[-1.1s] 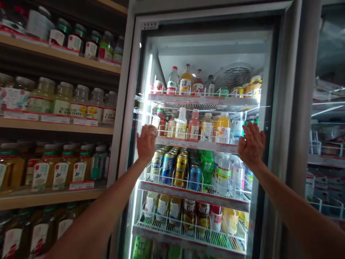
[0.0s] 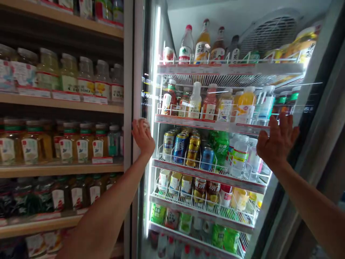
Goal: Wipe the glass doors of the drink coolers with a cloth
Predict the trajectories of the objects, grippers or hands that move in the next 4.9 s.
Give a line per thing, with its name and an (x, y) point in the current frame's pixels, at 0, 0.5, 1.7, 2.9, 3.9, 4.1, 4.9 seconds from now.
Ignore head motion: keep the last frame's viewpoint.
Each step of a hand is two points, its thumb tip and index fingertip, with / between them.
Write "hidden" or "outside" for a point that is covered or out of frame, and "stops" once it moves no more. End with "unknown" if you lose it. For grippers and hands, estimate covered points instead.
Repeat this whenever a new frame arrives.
crumpled beige cleaning cloth: (143, 125) (151, 131) (181, 109) (270, 115) (307, 66) (208, 77) (280, 112)
left hand: (151, 129)/(147, 119) (159, 135)/(159, 125) (184, 119)/(183, 107) (183, 130)/(180, 112) stops
right hand: (259, 132)/(271, 117) (262, 133)/(271, 118) (264, 133)/(270, 119) (265, 117)/(269, 106) (291, 71)/(306, 54) (205, 87)/(203, 73) (261, 120)/(264, 105)

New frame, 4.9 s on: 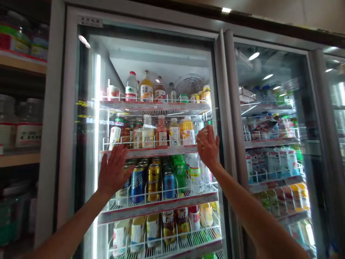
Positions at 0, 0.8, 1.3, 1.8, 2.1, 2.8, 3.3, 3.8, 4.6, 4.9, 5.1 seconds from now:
crumpled beige cleaning cloth: (203, 136) (145, 180) (133, 220) (135, 226) (201, 143) (210, 177) (186, 172) (151, 181) (94, 139) (96, 222) (134, 147)
left hand: (133, 165)/(126, 148) (129, 189)/(125, 173) (107, 225)/(104, 207) (107, 235)/(106, 213) (148, 197)/(147, 180) (169, 192)/(171, 178) (162, 181)/(165, 168) (121, 177)/(120, 162) (62, 193)/(52, 174) (71, 204)/(63, 186) (89, 199)/(84, 182)
right hand: (195, 143)/(194, 132) (149, 198)/(139, 187) (144, 226)/(129, 224) (148, 234)/(134, 232) (200, 154)/(198, 142) (212, 189)/(207, 177) (190, 182)/(183, 171) (157, 194)/(147, 183) (94, 157)/(88, 145) (101, 234)/(87, 227) (132, 164)/(128, 150)

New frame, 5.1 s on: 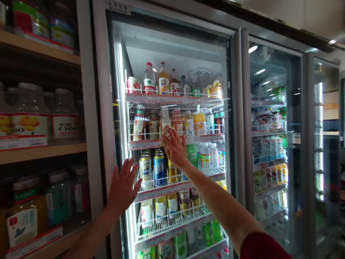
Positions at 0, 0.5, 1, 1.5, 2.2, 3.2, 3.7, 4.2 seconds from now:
crumpled beige cleaning cloth: (167, 136) (200, 130) (224, 125) (224, 112) (164, 128) (170, 108) (212, 112) (213, 109)
left hand: (139, 178)/(139, 164) (181, 166)/(182, 153) (200, 154)/(201, 142) (189, 138)/(190, 124) (144, 128)/(139, 115) (180, 119)/(177, 106) (214, 121)/(215, 114) (210, 115)/(210, 108)
right hand: (166, 151)/(162, 139) (199, 142)/(197, 133) (222, 134)/(222, 124) (217, 121)/(218, 112) (170, 137)/(163, 128) (171, 132)/(174, 113) (221, 120)/(224, 110) (222, 121)/(224, 111)

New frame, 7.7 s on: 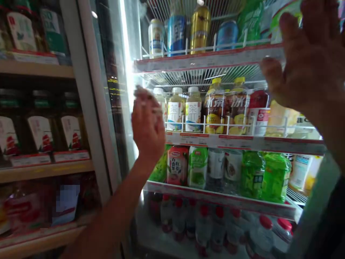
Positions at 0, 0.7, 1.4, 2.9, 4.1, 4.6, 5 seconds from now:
crumpled beige cleaning cloth: (147, 101) (247, 168) (130, 120) (132, 125) (205, 150) (205, 120) (205, 111)
left hand: (162, 120)/(154, 100) (234, 183)/(248, 172) (148, 132)/(135, 116) (152, 141)/(142, 124) (196, 163)/(206, 152) (206, 145)/(214, 128) (201, 148)/(194, 114)
right hand: (274, 56)/(272, 46) (271, 132)/(293, 96) (272, 136)/(294, 101) (278, 143)/(303, 111) (277, 147)/(294, 117) (284, 153)/(299, 124) (194, 147)/(190, 122)

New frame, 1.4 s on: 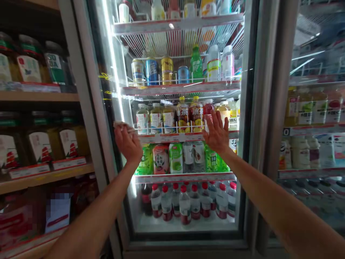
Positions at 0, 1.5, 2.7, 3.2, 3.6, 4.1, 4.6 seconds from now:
crumpled beige cleaning cloth: (123, 129) (125, 132) (173, 143) (170, 125) (168, 121) (223, 126) (224, 135)
left hand: (136, 135)/(127, 126) (139, 141)/(131, 131) (168, 151)/(173, 143) (172, 139)/(175, 129) (169, 141)/(162, 123) (154, 149)/(142, 133) (154, 156)/(144, 141)
right hand: (203, 131)/(206, 114) (206, 134)/(207, 119) (206, 136)/(206, 121) (208, 138)/(207, 125) (163, 140)/(161, 127) (220, 136)/(218, 127) (217, 145)/(216, 134)

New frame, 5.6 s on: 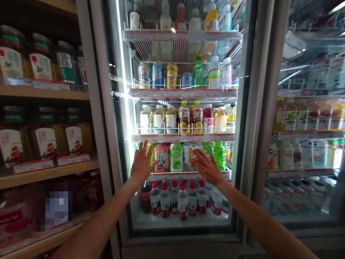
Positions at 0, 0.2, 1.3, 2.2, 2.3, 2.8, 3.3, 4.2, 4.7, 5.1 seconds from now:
crumpled beige cleaning cloth: (195, 158) (225, 132) (146, 165) (189, 154) (187, 185) (215, 170) (230, 169) (203, 129) (188, 133) (208, 121)
right hand: (200, 164)/(192, 157) (218, 142)/(220, 131) (152, 176)/(143, 169) (190, 166)/(185, 157) (193, 190)/(185, 184) (216, 178)/(211, 169) (229, 178)/(227, 167) (203, 142)/(201, 130) (190, 146)/(186, 135) (204, 134)/(204, 122)

